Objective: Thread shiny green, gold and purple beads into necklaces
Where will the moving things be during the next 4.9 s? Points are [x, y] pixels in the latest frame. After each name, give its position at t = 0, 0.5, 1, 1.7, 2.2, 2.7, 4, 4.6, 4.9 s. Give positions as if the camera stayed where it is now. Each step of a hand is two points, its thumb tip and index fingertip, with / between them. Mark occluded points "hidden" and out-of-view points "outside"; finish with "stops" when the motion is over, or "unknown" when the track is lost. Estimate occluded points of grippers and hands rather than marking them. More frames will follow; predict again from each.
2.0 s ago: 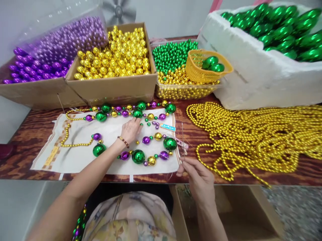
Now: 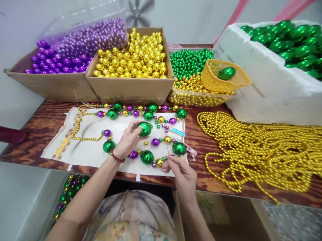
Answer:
large green oval bead: [144, 129] [143, 123] [147, 122] [155, 131] [154, 131] [162, 141] [196, 149] [213, 125] [225, 123]
long beading needle: [168, 150] [161, 152] [158, 151] [161, 150] [162, 152] [165, 152] [198, 134] [228, 98] [248, 95]
left hand: [142, 125]/[142, 122] [138, 118]/[143, 119] [141, 117]/[146, 119] [155, 132]/[152, 123] [153, 130]/[150, 123] [163, 141]/[161, 131] [145, 137]/[146, 137] [141, 127]/[138, 132] [138, 130]/[141, 133]
right hand: [170, 160]/[166, 157] [167, 167]/[162, 164] [165, 168]/[160, 164] [166, 162]/[161, 160] [166, 163]/[161, 160] [165, 156]/[161, 153] [192, 156]/[189, 158] [202, 137]/[202, 138] [208, 136]/[210, 137]

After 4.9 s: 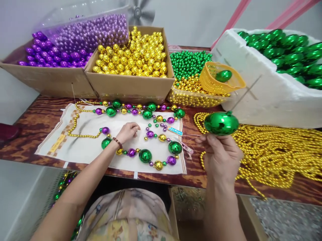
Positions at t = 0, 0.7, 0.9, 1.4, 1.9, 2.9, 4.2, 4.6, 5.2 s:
large green oval bead: [221, 123] [207, 136] [201, 145] [195, 149] [168, 149] [166, 149] [174, 136] [160, 132] [149, 136]
long beading needle: [244, 96] [212, 109] [200, 122] [194, 127] [162, 135] [156, 134] [217, 125] [231, 91] hidden
left hand: [137, 128]/[140, 131] [150, 131]/[152, 133] [156, 130]/[156, 132] [165, 129]/[166, 130] [150, 116]/[152, 115] [148, 119]/[149, 116] [185, 135]/[183, 141] [178, 123]/[174, 129] [153, 126]/[154, 127]
right hand: [206, 135]/[207, 136] [202, 147]/[202, 149] [199, 156]/[198, 157] [193, 159]/[192, 163] [173, 158]/[172, 164] [171, 158]/[171, 164] [206, 121]/[202, 123] [208, 102]/[205, 106] [307, 63]/[303, 76]

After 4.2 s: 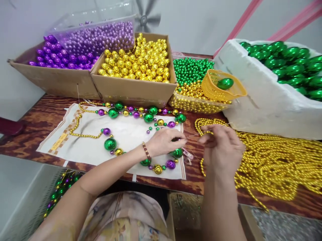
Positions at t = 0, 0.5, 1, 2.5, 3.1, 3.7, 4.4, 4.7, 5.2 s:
large green oval bead: [175, 139] [162, 135] [151, 138] [159, 153] stops
long beading needle: [217, 130] [231, 97] hidden [244, 81] [191, 140] [184, 141] [162, 133] [158, 137] [159, 138]
left hand: [185, 139]/[183, 145] [179, 126]/[175, 132] [155, 129]/[155, 130] [145, 139]/[146, 143] [146, 87]/[148, 87] [161, 71]/[164, 66] [148, 109]/[149, 110] [146, 110]/[148, 110] [151, 111]/[150, 110]
right hand: [207, 126]/[203, 127] [209, 108]/[206, 111] [303, 75]/[299, 87] [208, 130]/[211, 120] [186, 150]/[184, 147] [183, 149]/[178, 148] [167, 151]/[162, 149] [164, 153]/[159, 150] [164, 152]/[159, 150]

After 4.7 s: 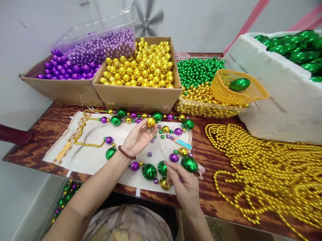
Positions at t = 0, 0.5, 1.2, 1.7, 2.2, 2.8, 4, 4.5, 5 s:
long beading needle: [162, 149] [163, 149] [178, 138] [188, 142] [185, 138] [159, 144] hidden hidden hidden
medium gold oval bead: [151, 123] [153, 123] [179, 149] [186, 156] [183, 156] [166, 158] hidden hidden hidden
left hand: [148, 119]/[149, 120] [152, 121]/[152, 120] [155, 142]/[157, 134] [154, 144]/[157, 146] [166, 138]/[168, 141] [148, 128]/[151, 125] [107, 90]/[110, 90] [96, 66]/[89, 63] [114, 93]/[119, 94]
right hand: [169, 168]/[163, 164] [168, 166]/[163, 164] [177, 157]/[176, 160] [182, 164]/[181, 167] [180, 166]/[179, 169] [171, 168]/[167, 169] unknown

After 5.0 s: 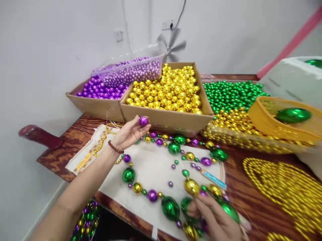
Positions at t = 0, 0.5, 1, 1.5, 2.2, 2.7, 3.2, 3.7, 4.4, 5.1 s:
long beading needle: hidden [179, 172] [177, 171] [188, 197] [206, 207] [252, 175] [243, 181] [239, 179] [200, 163] [189, 160]
medium gold oval bead: hidden [187, 195] [186, 193] [184, 186] [205, 196] [240, 215] [233, 218] [236, 220] [214, 207] [205, 200]
small green bead: hidden [183, 181] [180, 179] [182, 175] [208, 187] [251, 207] [248, 212] [249, 213] [215, 196] [203, 188]
medium purple oval bead: [144, 121] [169, 147] [168, 149] [179, 165] [210, 175] [249, 193] [241, 197] [240, 195] [204, 177] [194, 172]
small gold bead: hidden hidden hidden hidden hidden hidden hidden hidden [201, 153] [189, 153]
left hand: [140, 116]/[144, 116] [168, 141]/[170, 146] [167, 144]/[169, 147] [179, 161]/[179, 156] [214, 179]/[215, 165] [191, 161]/[192, 163] [234, 122]/[236, 125] [240, 121]/[243, 121] [201, 152]/[200, 149] [194, 155]/[190, 148]

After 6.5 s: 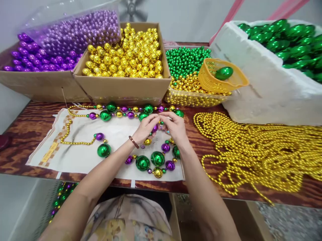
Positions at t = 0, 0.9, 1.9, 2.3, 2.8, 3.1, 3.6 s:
long beading needle: [150, 121] [164, 107] [165, 70] [148, 91] [168, 112] [174, 115] [168, 110]
medium gold oval bead: [148, 141] [141, 140] [133, 150] stops
medium purple oval bead: [154, 127] [150, 130] [134, 128] [127, 136] [126, 141] stops
left hand: [161, 116]/[162, 120] [160, 121]/[160, 125] [136, 122]/[139, 120] [124, 130]/[127, 130] [123, 133]/[124, 135] [122, 132]/[125, 132] [117, 130]/[119, 132]
right hand: [161, 116]/[160, 116] [164, 106]/[165, 105] [153, 84]/[159, 93] [144, 109]/[147, 110] [161, 117]/[165, 118] [166, 122]/[168, 122] [159, 136]/[159, 131]

